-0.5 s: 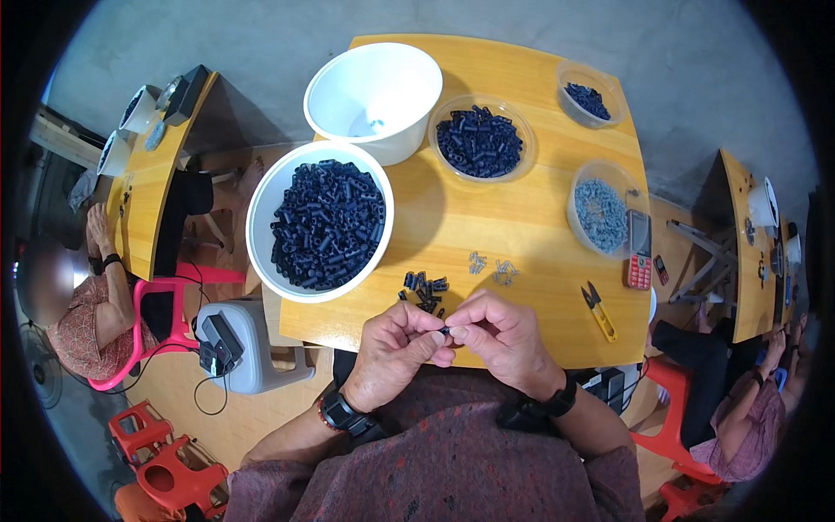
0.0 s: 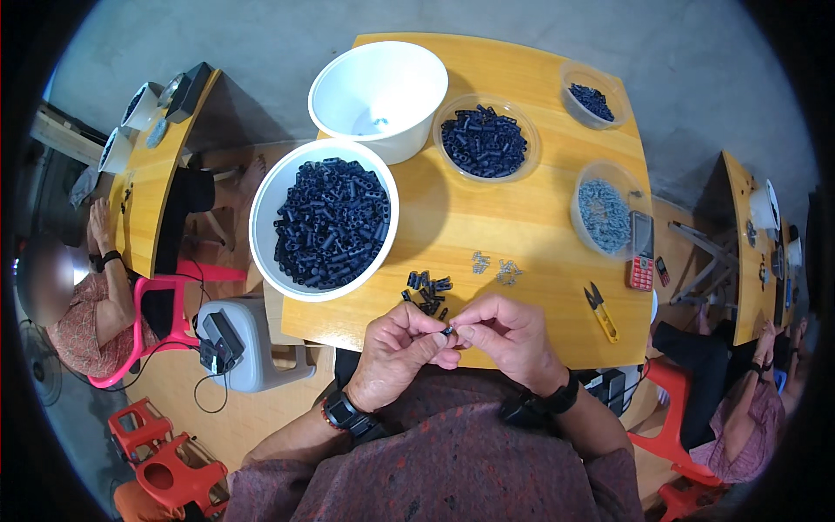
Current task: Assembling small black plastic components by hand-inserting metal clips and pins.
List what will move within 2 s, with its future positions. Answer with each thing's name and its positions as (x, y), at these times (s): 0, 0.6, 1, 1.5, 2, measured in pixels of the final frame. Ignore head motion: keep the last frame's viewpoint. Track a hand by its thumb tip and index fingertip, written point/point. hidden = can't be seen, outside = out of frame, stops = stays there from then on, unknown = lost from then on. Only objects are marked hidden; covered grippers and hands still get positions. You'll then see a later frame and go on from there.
small black plastic component: (447, 331) (444, 333) (440, 330) (439, 341) (406, 338)
left hand: (440, 334)/(439, 331) (437, 335)/(435, 332) (434, 331)/(432, 328) (433, 344)/(431, 339) (403, 343)/(405, 334)
right hand: (463, 331)/(459, 324) (456, 332)/(458, 327) (453, 333)/(453, 328) (456, 346)/(448, 340) (457, 331)/(448, 319)

